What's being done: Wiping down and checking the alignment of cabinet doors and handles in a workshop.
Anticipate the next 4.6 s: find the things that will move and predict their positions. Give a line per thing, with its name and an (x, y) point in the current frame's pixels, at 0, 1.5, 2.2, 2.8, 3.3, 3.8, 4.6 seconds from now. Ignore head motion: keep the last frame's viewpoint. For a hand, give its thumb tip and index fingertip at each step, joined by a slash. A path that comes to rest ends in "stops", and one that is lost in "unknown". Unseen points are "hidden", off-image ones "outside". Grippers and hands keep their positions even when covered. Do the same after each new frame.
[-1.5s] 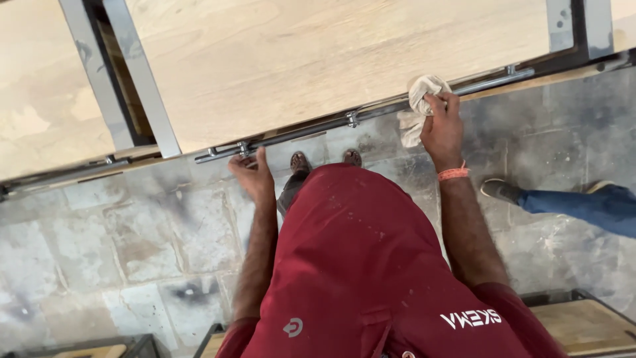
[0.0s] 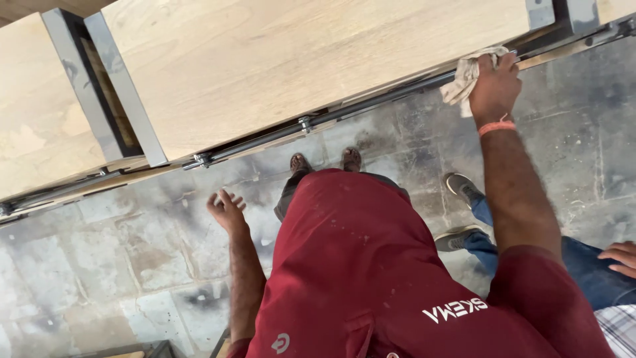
off-white wiping cloth: (467, 78) (447, 88) (474, 83) (487, 96) (475, 90) (360, 127) (364, 139)
left hand: (223, 190)/(216, 192) (274, 199)/(272, 200) (268, 228)/(267, 230) (272, 208)/(270, 208) (277, 214)/(275, 216) (263, 203)/(261, 204) (305, 184)/(300, 178)
right hand: (477, 76)/(479, 59) (463, 82)/(478, 61) (478, 88)/(516, 59) (511, 94)/(534, 73) (453, 108)/(470, 81) (358, 160)/(343, 141) (362, 165)/(350, 146)

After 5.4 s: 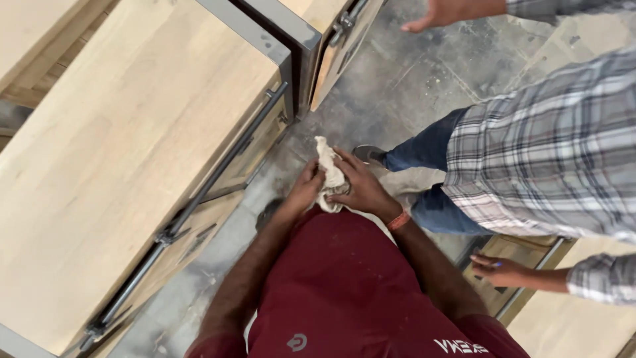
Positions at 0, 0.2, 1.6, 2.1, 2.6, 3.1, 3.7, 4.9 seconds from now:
off-white wiping cloth: (329, 175) (353, 162) (358, 86) (346, 56) (388, 68) (415, 55) (425, 9) (378, 9)
wooden sliding cabinet door: (343, 45) (343, 45) (343, 45) (299, 80) (318, 73) (345, 49) (357, 8) outside
left hand: (325, 167)/(328, 158) (348, 159)/(351, 151) (262, 160)/(253, 163) (257, 154)/(235, 165) (275, 149)/(253, 160) (304, 130)/(288, 135) (320, 96)/(297, 105) (320, 79)/(305, 80)
right hand: (327, 197)/(328, 156) (356, 176)/(353, 150) (366, 93)/(361, 74) (353, 56)/(339, 41) (393, 67)/(386, 56) (421, 60)/(416, 44) (431, 10)/outside (387, 9)/outside

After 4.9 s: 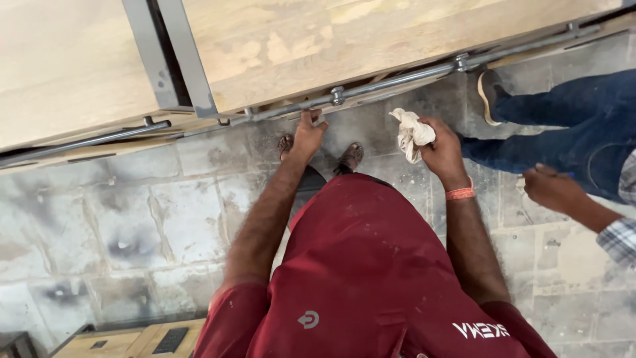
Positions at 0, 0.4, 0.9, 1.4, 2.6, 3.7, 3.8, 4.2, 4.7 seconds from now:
off-white wiping cloth: (411, 133) (389, 134) (374, 130) (365, 95) (293, 131) (241, 143) (243, 143) (252, 135) (316, 124)
wooden sliding cabinet door: (397, 86) (406, 80) (299, 120) stops
left hand: (327, 122)/(316, 109) (333, 120)/(325, 102) (344, 124)/(339, 97) (332, 159)/(331, 138) (242, 219)/(232, 208) (175, 193)/(171, 178) (180, 190)/(176, 176) (240, 185)/(235, 168) (246, 165)/(230, 147)
right hand: (418, 140)/(419, 120) (396, 142)/(395, 124) (381, 139)/(381, 118) (384, 119)/(379, 94) (313, 138)/(301, 128) (264, 161)/(249, 139) (265, 161)/(250, 140) (269, 143)/(263, 130) (328, 130)/(325, 119)

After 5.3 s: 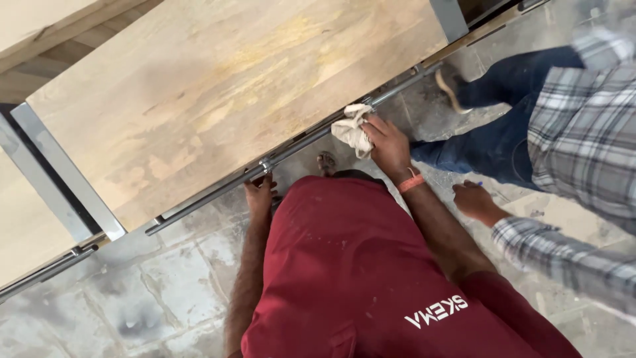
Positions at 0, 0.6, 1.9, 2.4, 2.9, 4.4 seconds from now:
off-white wiping cloth: (354, 129) (392, 140) (421, 110) (420, 106) (417, 109) (339, 122)
wooden sliding cabinet door: (313, 137) (340, 137) (369, 112) (365, 107) (361, 110) (344, 115)
left hand: (270, 172)/(252, 169) (288, 171)/(268, 161) (309, 152)/(295, 140) (311, 150)/(297, 158) (304, 149)/(290, 146) (289, 155)/(277, 144)
right hand: (371, 138)/(362, 124) (399, 140)/(412, 106) (428, 96)/(429, 80) (422, 93)/(424, 75) (423, 95)/(421, 77) (350, 127)/(341, 115)

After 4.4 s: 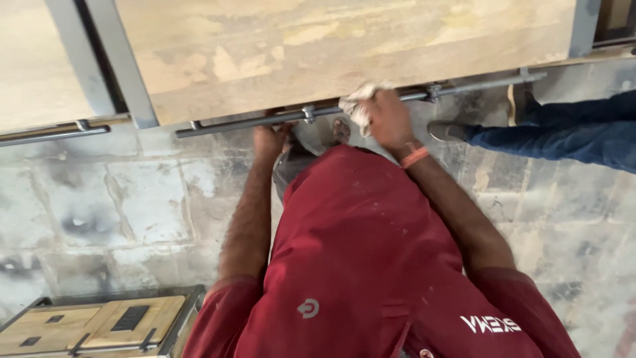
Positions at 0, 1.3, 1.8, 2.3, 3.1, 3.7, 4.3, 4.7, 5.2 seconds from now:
off-white wiping cloth: (359, 105) (431, 89) (418, 109) (425, 107) (380, 132) (379, 133) (506, 120) (547, 111) (412, 116)
wooden sliding cabinet door: (370, 102) (368, 88) (360, 95) (366, 99) (316, 123) (303, 138) (283, 149) stops
left hand: (291, 123)/(280, 107) (309, 118)/(292, 117) (308, 114)/(261, 109) (260, 112)/(269, 106) (232, 136)/(221, 121) (236, 151)/(223, 147) (232, 200)/(228, 197) (245, 191)/(242, 186) (224, 177)/(224, 173)
right hand: (369, 115)/(363, 99) (429, 94)/(440, 79) (421, 108)/(443, 82) (429, 101)/(439, 80) (386, 129)/(390, 109) (384, 131)/(380, 114) (507, 123)/(515, 107) (520, 128)/(558, 107) (403, 129)/(413, 109)

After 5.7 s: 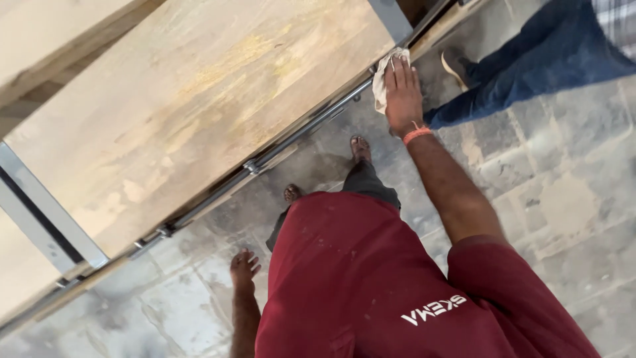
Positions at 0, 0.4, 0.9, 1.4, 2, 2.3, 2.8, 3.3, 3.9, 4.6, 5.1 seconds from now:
off-white wiping cloth: (386, 80) (384, 70) (368, 91) (364, 87) (361, 81) (357, 87) (353, 95) (354, 96) (348, 93) (348, 80) (352, 82)
left hand: (246, 250)/(247, 250) (313, 195)/(313, 199) (278, 160)/(261, 166) (272, 157)/(257, 161) (267, 156)/(258, 164) (266, 161)/(258, 168) (265, 170)/(255, 178) (266, 169)/(257, 177) (260, 166)/(250, 176) (260, 156)/(251, 166) (266, 151)/(257, 159)
right hand: (391, 91)/(389, 63) (389, 77)/(379, 59) (379, 81)/(362, 75) (379, 84)/(359, 72) (369, 80)/(356, 66) (368, 84)/(351, 70) (357, 89)/(345, 79) (355, 91)/(346, 80) (349, 85)/(341, 77) (357, 80)/(339, 71) (362, 85)/(341, 75)

